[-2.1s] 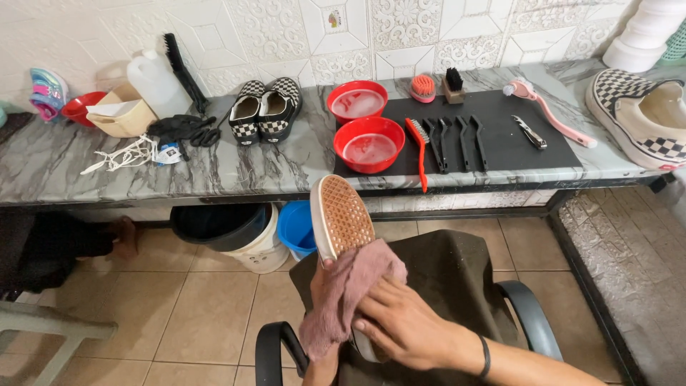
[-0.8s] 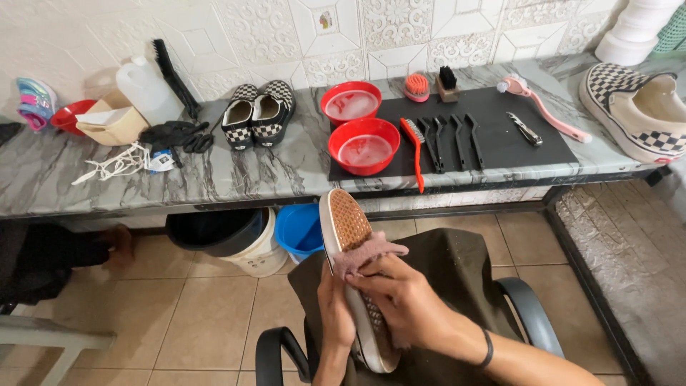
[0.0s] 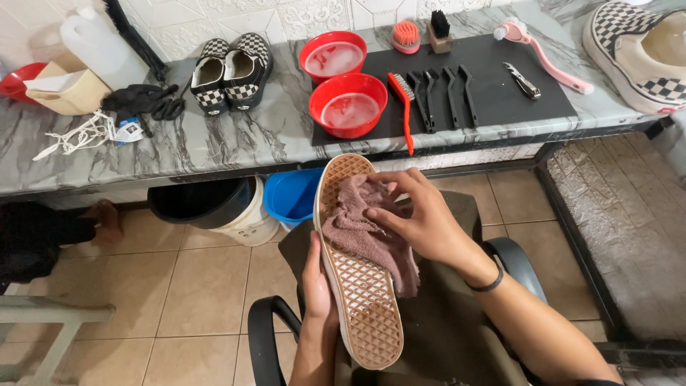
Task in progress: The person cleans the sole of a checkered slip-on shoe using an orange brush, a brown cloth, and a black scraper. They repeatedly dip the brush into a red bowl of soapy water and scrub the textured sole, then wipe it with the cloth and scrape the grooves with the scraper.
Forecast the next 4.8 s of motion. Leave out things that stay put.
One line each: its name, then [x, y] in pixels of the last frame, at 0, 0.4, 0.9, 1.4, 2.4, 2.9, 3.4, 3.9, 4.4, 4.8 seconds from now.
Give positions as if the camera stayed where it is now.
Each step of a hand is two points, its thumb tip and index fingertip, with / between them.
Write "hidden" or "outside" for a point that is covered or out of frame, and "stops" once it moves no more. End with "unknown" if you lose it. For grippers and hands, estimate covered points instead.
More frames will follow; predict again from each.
checkered slip-on shoe with brown waffle sole: [358, 263] [340, 246] [355, 251] [340, 246] [341, 247] [341, 250] [345, 249] [357, 255] [353, 251] [347, 255]
pinkish-brown cloth: [368, 231] [385, 218] [373, 232] [386, 268] [374, 227] [347, 239] [359, 243] [370, 244] [507, 220] [366, 258]
left hand: [314, 234]/[344, 217] [302, 243]/[313, 213] [323, 241]/[339, 216] [312, 240]/[321, 211] [303, 244]/[312, 216] [302, 239]/[316, 214] [313, 235]/[331, 213] [318, 238]/[340, 214] [314, 233]/[329, 209] [312, 232]/[327, 211]
right hand: [373, 214]/[372, 181] [408, 209]/[401, 209] [374, 258]/[365, 231] [384, 257]/[376, 243] [395, 238]/[379, 226] [364, 252]/[353, 233] [369, 264]/[360, 249] [385, 276]/[358, 257] [457, 229]/[441, 234] [380, 253]/[370, 235]

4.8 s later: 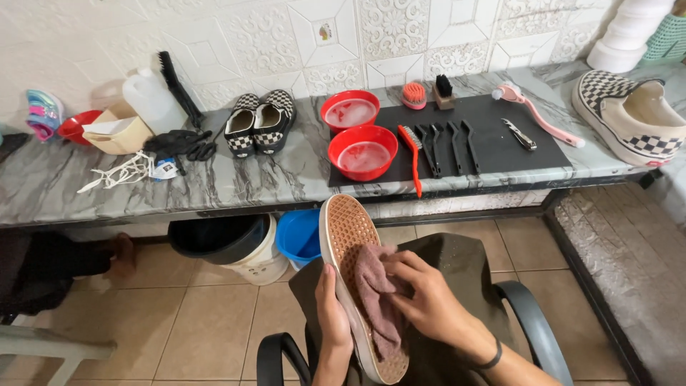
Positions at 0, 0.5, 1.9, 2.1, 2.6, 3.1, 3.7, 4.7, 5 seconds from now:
checkered slip-on shoe with brown waffle sole: [359, 289] [357, 293] [382, 289] [378, 297] [355, 272] [335, 263] [343, 275] [389, 293] [390, 295]
pinkish-brown cloth: [377, 292] [350, 271] [459, 248] [409, 240] [494, 125] [512, 133] stops
small black brush: [435, 149] [435, 149] [435, 149] [435, 149] [435, 149] [399, 100] [375, 139] [439, 220] [448, 219]
left hand: [327, 265]/[341, 247] [375, 299]/[361, 262] [346, 282]/[361, 279] [338, 283]/[356, 272] [337, 271]/[324, 261] [331, 275]/[304, 278] [319, 270]/[336, 256] [381, 296]/[386, 274] [384, 299]/[376, 309]
right hand: [390, 288]/[381, 270] [419, 299]/[412, 285] [442, 276]/[417, 247] [433, 239]/[417, 220] [474, 128]/[471, 125] [411, 109]/[410, 111] [395, 138]/[383, 136] [434, 224]/[438, 223] [438, 223]/[444, 222]

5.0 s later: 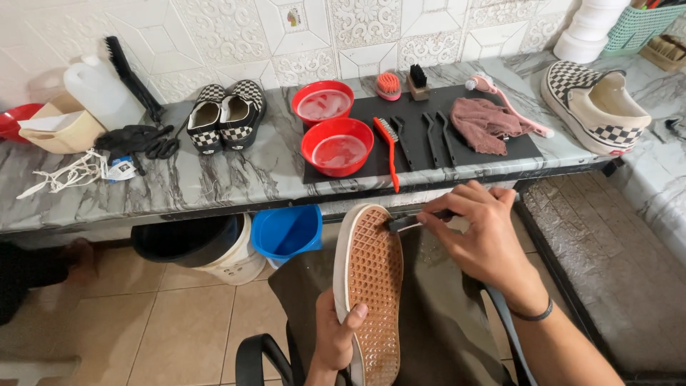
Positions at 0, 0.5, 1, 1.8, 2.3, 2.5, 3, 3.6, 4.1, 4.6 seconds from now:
checkered slip-on shoe with brown waffle sole: [371, 298] [372, 299] [378, 303] [371, 298] [360, 293] [353, 291] [355, 293] [370, 297] stops
small black brush: [427, 219] [415, 224] [410, 224] [396, 207] [370, 149] [366, 152] [389, 182] [373, 224] [385, 212] [371, 234]
left hand: [365, 303]/[357, 313] [367, 303]/[362, 310] [373, 304]/[370, 308] [366, 294]/[365, 300] [352, 289]/[355, 290] [339, 284]/[334, 304] [324, 281]/[328, 269] [355, 290]/[343, 313] [350, 286]/[342, 309] [350, 285]/[341, 308]
right hand: [417, 222]/[423, 221] [412, 226]/[414, 224] [402, 225]/[407, 223] [390, 205]/[397, 207] [384, 149]/[376, 143] [376, 149]/[372, 149] [400, 187]/[387, 183] [370, 225]/[378, 221] [376, 216]/[382, 216] [365, 235]/[371, 233]

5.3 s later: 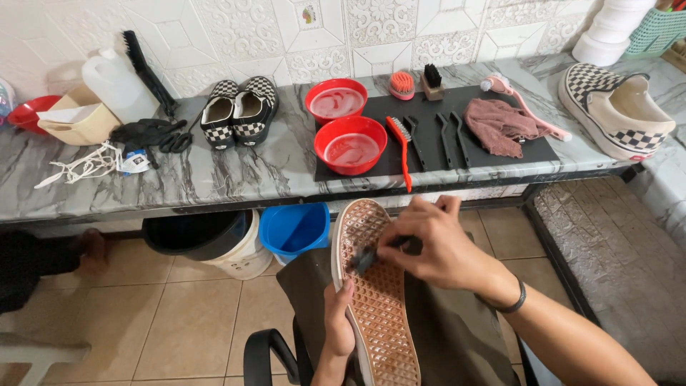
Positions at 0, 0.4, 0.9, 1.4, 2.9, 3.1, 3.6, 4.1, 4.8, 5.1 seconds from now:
checkered slip-on shoe with brown waffle sole: [376, 297] [378, 297] [371, 296] [362, 293] [369, 295] [367, 296] [370, 296] [376, 300] [373, 299] [372, 294]
small black brush: [386, 248] [378, 250] [365, 249] [397, 211] [407, 261] [405, 273] [414, 258] [405, 272] [405, 245] [412, 229]
left hand: [352, 280]/[351, 296] [337, 275]/[354, 262] [330, 270]/[350, 255] [319, 270]/[339, 250] [332, 272]/[351, 251] [335, 271]/[355, 253] [333, 269]/[355, 250] [341, 267]/[365, 252] [341, 268]/[365, 272] [340, 268]/[353, 283]
right hand: [383, 248]/[387, 248] [370, 250]/[377, 247] [361, 260]/[367, 256] [390, 215]/[393, 210] [399, 267]/[406, 259] [398, 280]/[409, 273] [401, 271]/[413, 265] [394, 284]/[402, 277] [393, 259]/[405, 254] [397, 243]/[410, 241]

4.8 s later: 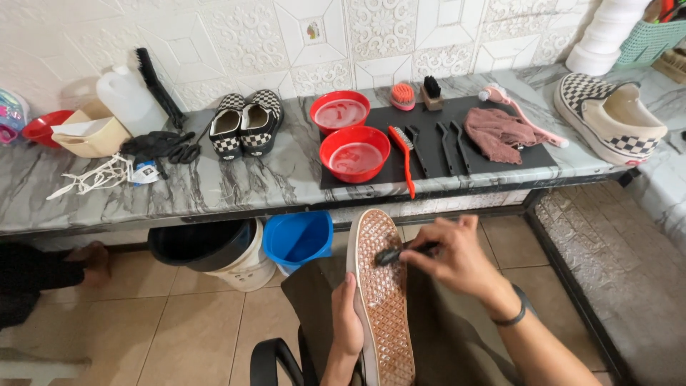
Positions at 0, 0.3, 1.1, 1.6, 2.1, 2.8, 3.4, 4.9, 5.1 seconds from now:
checkered slip-on shoe with brown waffle sole: [382, 303] [380, 299] [355, 285] [333, 285] [344, 290] [361, 288] [367, 296] [371, 300] [365, 295]
small black brush: [412, 250] [419, 234] [379, 97] [372, 118] [402, 201] [406, 220] [383, 211] [396, 196] [384, 196]
left hand: [349, 273]/[373, 278] [348, 273]/[362, 288] [313, 272]/[336, 261] [302, 268]/[312, 265] [307, 271]/[330, 249] [335, 276]/[334, 271] [338, 288]/[342, 279] [353, 281]/[349, 303] [341, 276]/[351, 276]
right hand: [400, 264]/[412, 259] [404, 248]/[416, 246] [386, 105]/[387, 97] [392, 124]/[382, 117] [412, 200]/[416, 198] [398, 225]/[401, 223] [379, 214]/[386, 213] [385, 206]/[390, 204] [382, 201]/[387, 201]

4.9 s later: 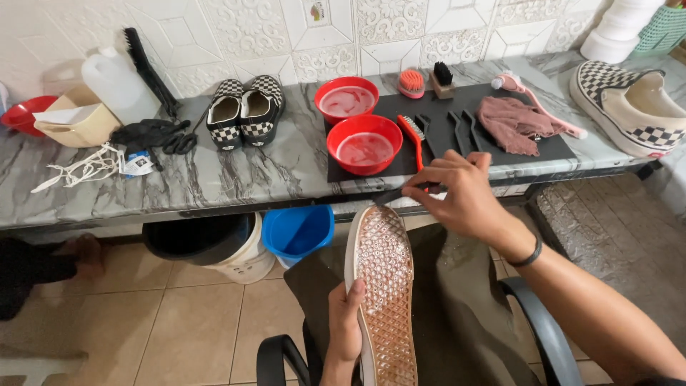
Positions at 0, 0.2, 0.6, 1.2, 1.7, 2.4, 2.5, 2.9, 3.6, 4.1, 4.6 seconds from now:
checkered slip-on shoe with brown waffle sole: [383, 300] [377, 295] [357, 288] [357, 296] [364, 297] [367, 298] [369, 299] [368, 298] [379, 302] [388, 311] [385, 308]
small black brush: [411, 191] [396, 191] [398, 130] [407, 161] [424, 220] [405, 220] [406, 244] [411, 229] [388, 249] [382, 252] [380, 278]
left hand: [364, 281]/[360, 304] [351, 276]/[360, 275] [322, 270]/[338, 252] [318, 276]/[332, 258] [326, 276]/[343, 256] [330, 277]/[338, 272] [330, 275]/[338, 270] [331, 274]/[344, 263] [330, 275]/[336, 259] [344, 271]/[376, 256] [342, 268]/[374, 258]
right hand: [399, 202]/[403, 199] [394, 196]/[399, 196] [405, 131]/[402, 124] [426, 162]/[417, 158] [416, 227]/[421, 219] [394, 236]/[405, 222] [392, 254]/[404, 242] [399, 240]/[410, 231] [378, 266]/[389, 255] [368, 263]/[379, 248] [370, 284]/[380, 269]

